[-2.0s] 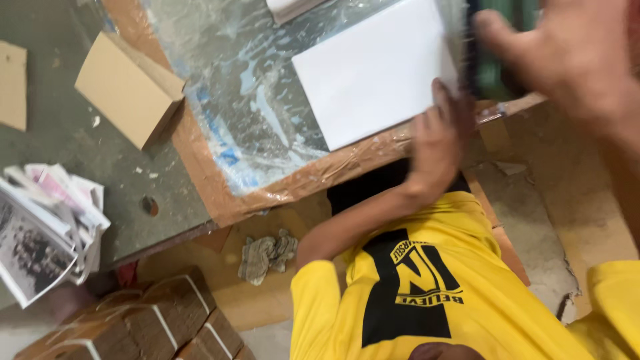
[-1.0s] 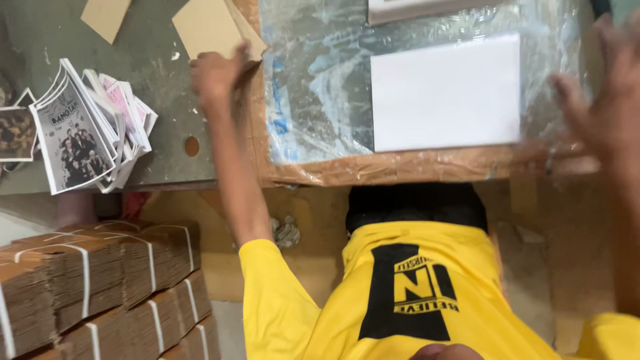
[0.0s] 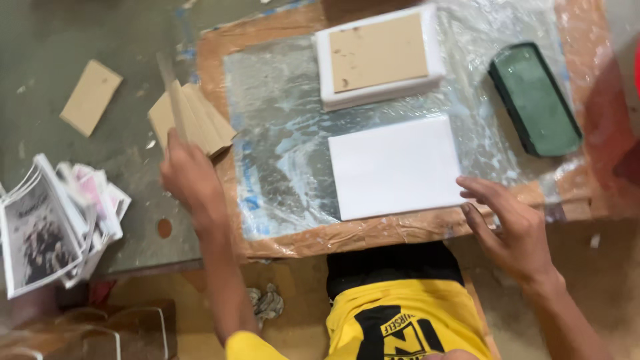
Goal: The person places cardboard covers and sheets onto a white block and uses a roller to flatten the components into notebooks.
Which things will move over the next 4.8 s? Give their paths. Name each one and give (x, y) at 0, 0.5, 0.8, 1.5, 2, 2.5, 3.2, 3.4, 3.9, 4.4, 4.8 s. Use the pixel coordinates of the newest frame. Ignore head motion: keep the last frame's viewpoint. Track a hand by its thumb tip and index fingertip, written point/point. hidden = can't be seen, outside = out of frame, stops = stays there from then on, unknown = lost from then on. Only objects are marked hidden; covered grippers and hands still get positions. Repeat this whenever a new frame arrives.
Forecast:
green glue brush: (535, 99) (535, 99) (535, 99) (535, 99) (535, 99) (535, 99) (535, 99) (535, 99) (535, 99) (551, 101) (569, 119)
brown cardboard cover: (173, 100) (401, 171) (399, 174) (404, 178) (404, 169) (400, 175) (403, 173) (415, 84) (394, 45) (390, 76) (390, 76)
white paper sheet: (396, 167) (396, 167) (396, 167) (396, 167) (396, 167) (401, 176) (402, 175) (412, 85) (394, 48) (391, 79) (391, 79)
left hand: (193, 146)/(183, 138) (370, 218)/(384, 194) (372, 220)/(384, 196) (368, 182)/(347, 150) (366, 172)/(339, 146) (345, 163)/(335, 160) (377, 190)/(350, 136) (369, 112)/(330, 45) (361, 62)/(323, 13) (362, 211)/(360, 146) (361, 226)/(351, 164)
right hand: (461, 204)/(458, 176) (450, 198)/(445, 175) (453, 200)/(442, 174) (430, 191)/(429, 179) (432, 191)/(425, 170) (423, 194)/(417, 173) (444, 204)/(430, 177) (501, 245)/(495, 216) (511, 237)/(507, 208) (528, 152)/(550, 106) (507, 141)/(557, 114)

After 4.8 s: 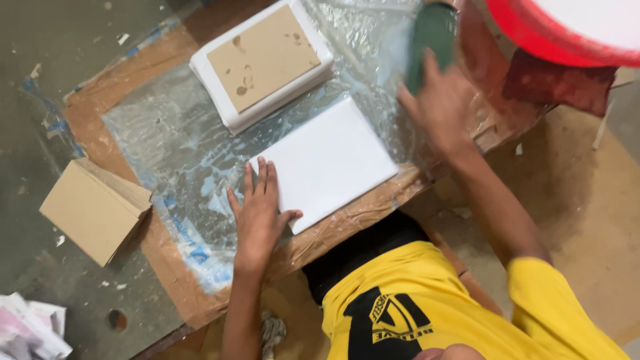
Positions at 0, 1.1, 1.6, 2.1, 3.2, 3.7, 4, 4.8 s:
green glue brush: (432, 52) (428, 107) (239, 186) (425, 77) stops
brown cardboard cover: (90, 212) (90, 212) (90, 212) (87, 198) (304, 166) (303, 164) (304, 156) (308, 164)
left hand: (302, 216)/(268, 163) (352, 189)/(340, 165) (408, 197)/(396, 174) (145, 187)/(100, 205) (295, 225)/(298, 203) (271, 188)/(246, 175) (280, 174)/(245, 164) (276, 175)/(253, 172)
right hand: (396, 88)/(427, 49) (410, 128)/(424, 93) (260, 213)/(244, 163) (400, 128)/(407, 107) (357, 170)/(353, 150) (333, 165)/(324, 147) (324, 180)/(314, 158) (323, 184)/(313, 160)

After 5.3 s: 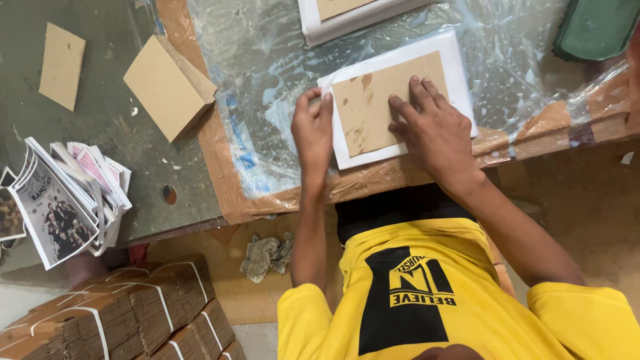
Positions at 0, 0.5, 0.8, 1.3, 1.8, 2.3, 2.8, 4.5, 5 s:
green glue brush: (596, 26) (596, 26) (596, 26) (596, 26) (596, 26) (596, 26) (596, 26) hidden outside
brown cardboard cover: (392, 104) (390, 105) (394, 104) (398, 101) (399, 116) (388, 61) outside outside outside
white paper sheet: (396, 101) (392, 103) (396, 102) (396, 101) (399, 119) (390, 62) outside outside outside
left hand: (331, 100)/(325, 94) (359, 141)/(318, 93) (366, 147)/(328, 92) (359, 145)/(322, 94) (356, 158)/(324, 104) (349, 103)/(312, 34) (331, 0)/outside (365, 133)/(340, 69) (368, 131)/(343, 63)
right hand: (393, 126)/(393, 99) (402, 131)/(397, 104) (413, 127)/(400, 108) (477, 143)/(431, 149) (445, 128)/(453, 87) (443, 75)/outside unknown

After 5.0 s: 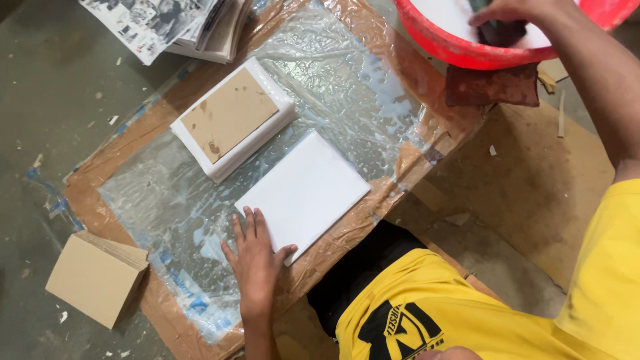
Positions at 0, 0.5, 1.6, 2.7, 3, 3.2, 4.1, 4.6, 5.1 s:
green glue brush: (497, 22) (375, 65) (357, 89) (322, 118) (328, 88) (310, 85) (338, 108) (329, 115) (353, 112)
right hand: (473, 22)/(489, 9) (372, 96)/(363, 56) (365, 109)/(361, 81) (338, 139)/(332, 117) (340, 104)/(342, 79) (318, 98)/(319, 75) (359, 127)/(351, 99) (347, 134)/(336, 111) (381, 131)/(369, 106)

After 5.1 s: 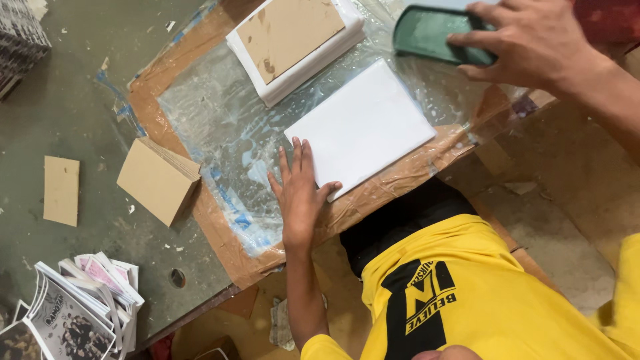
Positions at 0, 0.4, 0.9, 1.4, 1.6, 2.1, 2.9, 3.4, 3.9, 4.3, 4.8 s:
green glue brush: (448, 36) (482, 21) (441, 13) (469, 24) (440, 48) (358, 111) (266, 185) (353, 64) stops
brown cardboard cover: (155, 181) (155, 181) (155, 181) (155, 181) (155, 181) (155, 181) (155, 181) (147, 186) (151, 178) (145, 181) (140, 193)
left hand: (342, 187)/(302, 141) (342, 189)/(302, 143) (344, 191)/(302, 144) (342, 193)/(300, 147) (341, 196)/(302, 151) (342, 189)/(307, 153) (427, 177)/(422, 147) (185, 182)/(154, 203) (185, 182)/(171, 202) (175, 183)/(165, 203) (154, 191)/(158, 201)
right hand: (465, 70)/(459, 35) (453, 39)/outside (445, 45)/(457, 12) (485, 42)/(500, 7) (440, 72)/(459, 34) (381, 137)/(376, 94) (287, 198)/(282, 158) (409, 96)/(408, 43) (384, 134)/(373, 104) (381, 152)/(364, 126) (374, 158)/(355, 135)

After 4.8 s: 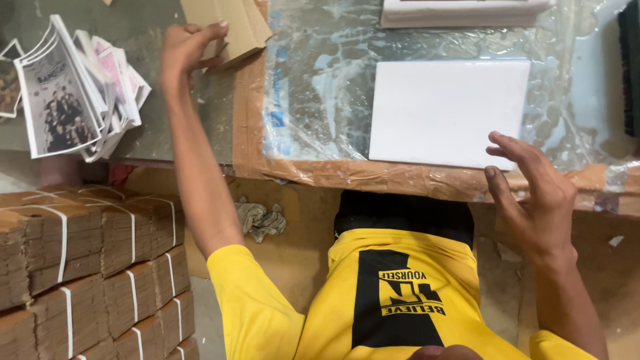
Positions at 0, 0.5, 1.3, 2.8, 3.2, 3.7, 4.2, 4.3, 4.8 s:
brown cardboard cover: (205, 18) (200, 7) (468, 119) (464, 117) (462, 124) (470, 122) (468, 118) stops
left hand: (221, 28)/(217, 40) (218, 23)/(217, 34) (402, 160)/(436, 131) (405, 165)/(432, 135) (407, 166)/(433, 138) (414, 131)/(415, 97) (415, 116)/(394, 79) (416, 115)/(394, 78) (414, 113)/(395, 89)
right hand: (487, 168)/(495, 134) (477, 176)/(482, 145) (507, 159)/(518, 132) (501, 158)/(506, 131) (512, 167)/(510, 136) (497, 141)/(504, 128) (468, 151)/(478, 128) stops

